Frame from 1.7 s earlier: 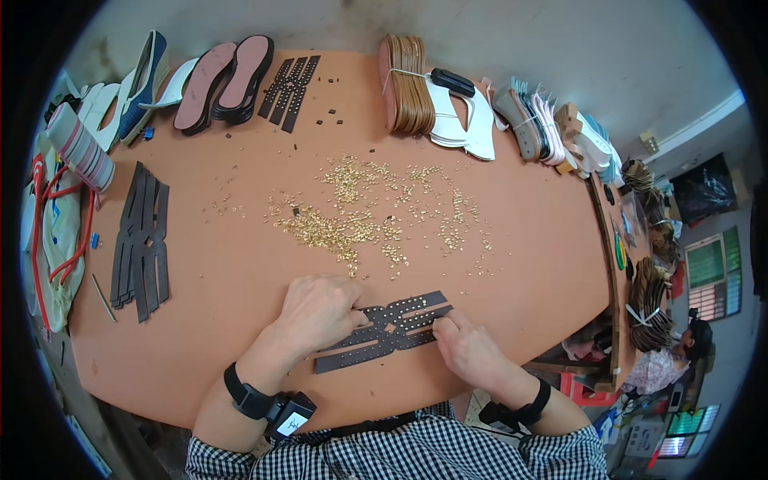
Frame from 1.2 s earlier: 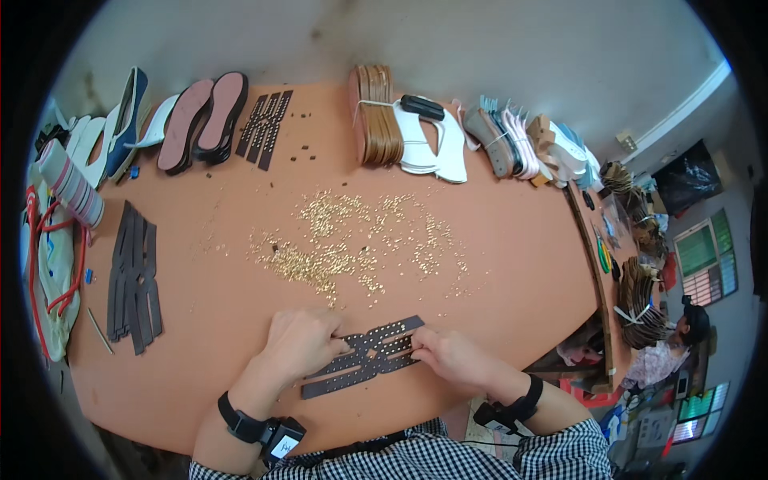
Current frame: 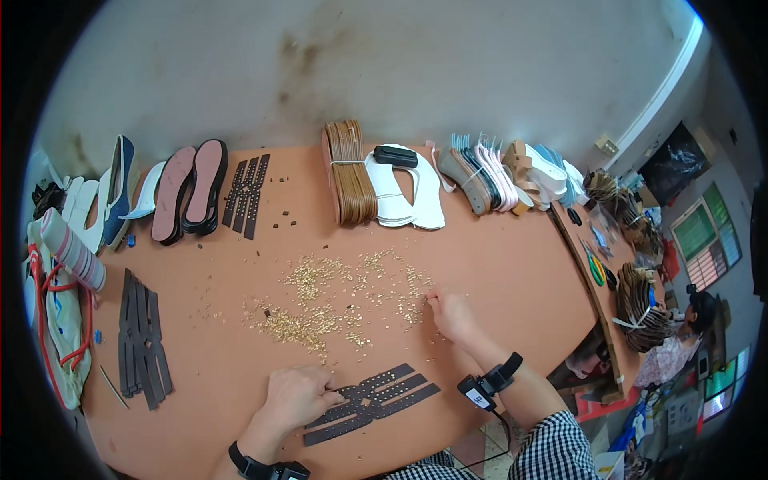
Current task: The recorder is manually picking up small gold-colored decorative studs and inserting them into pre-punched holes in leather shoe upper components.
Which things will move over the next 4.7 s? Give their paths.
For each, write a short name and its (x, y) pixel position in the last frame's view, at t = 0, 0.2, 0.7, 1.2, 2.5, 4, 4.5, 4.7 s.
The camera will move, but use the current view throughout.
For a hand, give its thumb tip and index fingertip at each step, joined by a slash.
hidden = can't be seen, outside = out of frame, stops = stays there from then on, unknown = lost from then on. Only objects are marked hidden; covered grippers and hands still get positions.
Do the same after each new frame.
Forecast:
right hand: (432, 298)/(432, 297) (435, 299)/(430, 297) (429, 299)/(429, 297) (426, 299)/(430, 302) (411, 402)/(415, 395) (400, 396)/(406, 389) (430, 313)/(431, 314) (427, 295)/(428, 293)

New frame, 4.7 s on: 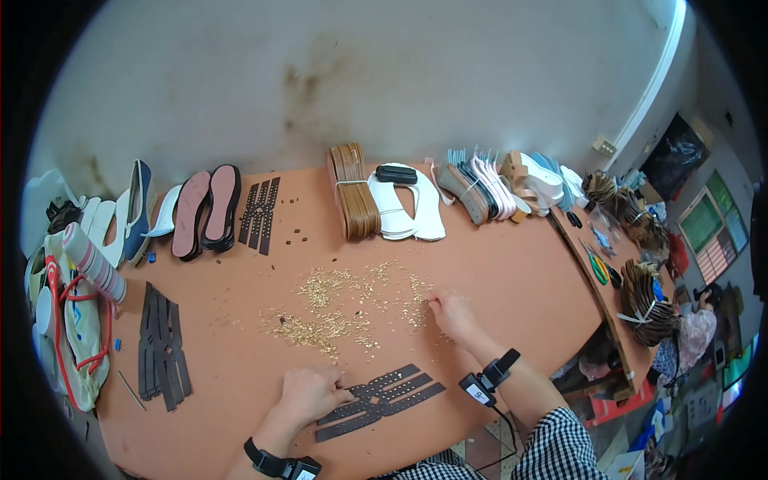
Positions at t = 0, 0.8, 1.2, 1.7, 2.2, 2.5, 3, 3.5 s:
right hand: (432, 302)/(433, 300) (429, 301)/(434, 298) (424, 343)/(427, 340) (415, 405)/(417, 398) (416, 404)/(418, 398) (417, 403)/(420, 397) (412, 401)/(413, 394) (408, 401)/(411, 393)

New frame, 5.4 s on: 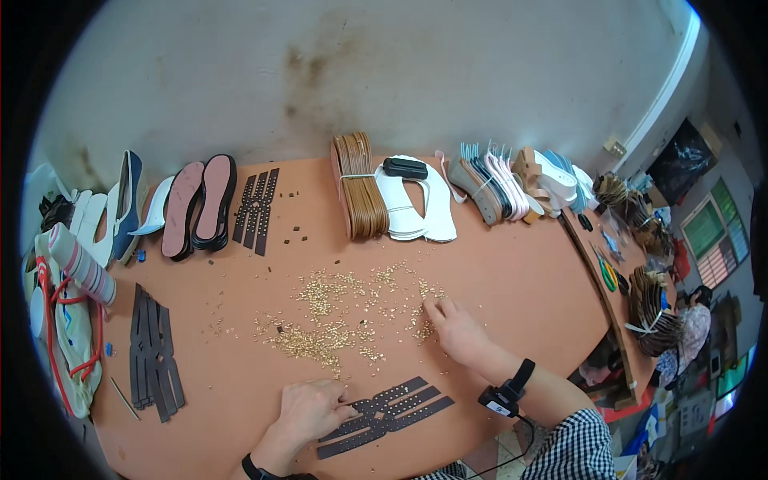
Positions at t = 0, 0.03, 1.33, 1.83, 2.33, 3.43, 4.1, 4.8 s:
right hand: (442, 325)/(433, 300) (443, 325)/(433, 301) (434, 300)/(433, 298) (433, 301)/(433, 298) (431, 301)/(431, 298) (428, 402)/(428, 396) (415, 420)/(416, 414) (407, 416)/(409, 409)

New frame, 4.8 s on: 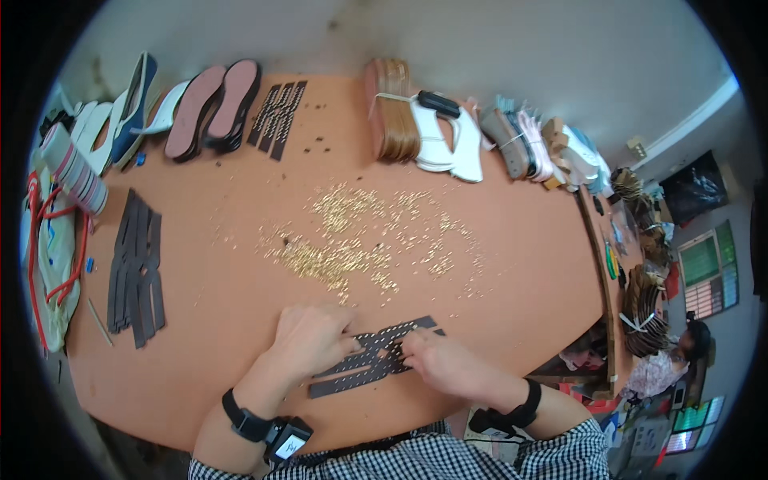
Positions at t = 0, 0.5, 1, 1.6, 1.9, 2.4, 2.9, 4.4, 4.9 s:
right hand: (407, 360)/(410, 353) (406, 351)/(410, 344) (466, 254)/(469, 253) (464, 254)/(467, 252) (464, 253)/(466, 253) (443, 303)/(445, 301) (409, 369)/(413, 365) (410, 365)/(414, 359) (407, 363)/(409, 355)

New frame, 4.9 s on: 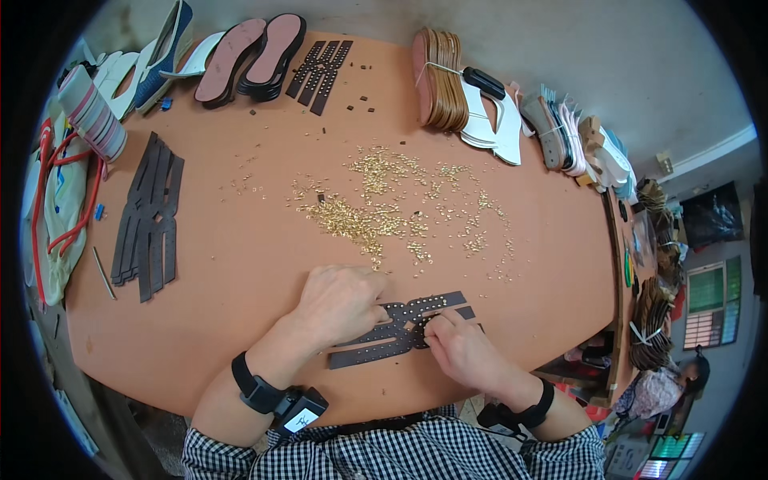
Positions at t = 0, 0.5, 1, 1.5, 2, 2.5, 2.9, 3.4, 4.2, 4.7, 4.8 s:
left hand: (382, 315)/(367, 299) (381, 316)/(367, 299) (380, 318)/(363, 302) (379, 321)/(362, 303) (379, 320)/(362, 303) (379, 315)/(363, 305) (193, 479)/(214, 460) (301, 363)/(301, 354) (412, 469)/(397, 440) unknown
right hand: (429, 340)/(433, 332) (428, 335)/(433, 329) (432, 317)/(437, 311) (483, 239)/(482, 235) (483, 237)/(480, 229) (485, 233)/(481, 226) (498, 253)/(495, 248) (488, 257)/(487, 252) (480, 223)/(475, 217) stops

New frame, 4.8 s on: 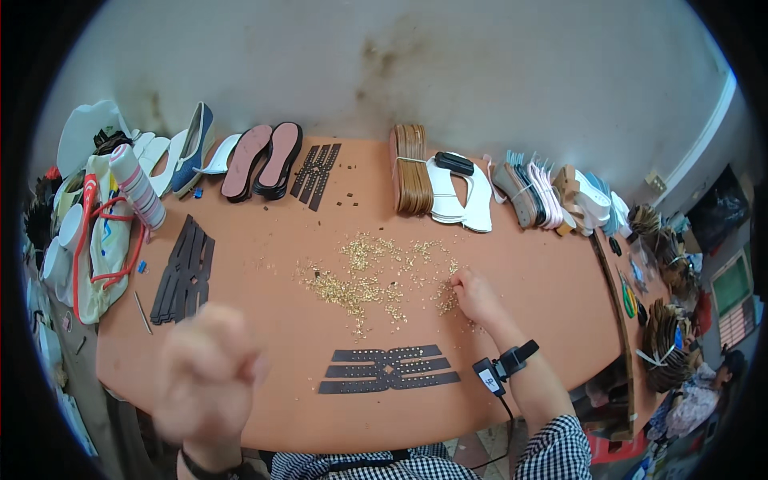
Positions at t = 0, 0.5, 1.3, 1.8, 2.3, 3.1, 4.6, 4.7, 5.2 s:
dark brown perforated leather shoe upper: (388, 368) (388, 368) (382, 369) (384, 370) (385, 369) (383, 369) (385, 337) stops
left hand: (218, 404)/(225, 376) (327, 348)/(325, 338) (340, 380)/(347, 357) (341, 380)/(348, 355) (341, 377)/(348, 355) (341, 376)/(347, 354) outside outside (259, 405)/(279, 382)
right hand: (454, 285)/(453, 283) (451, 285)/(451, 287) (433, 346)/(439, 342) (404, 383)/(409, 376) (407, 385)/(410, 377) (403, 383)/(407, 375) (458, 308)/(461, 302) stops

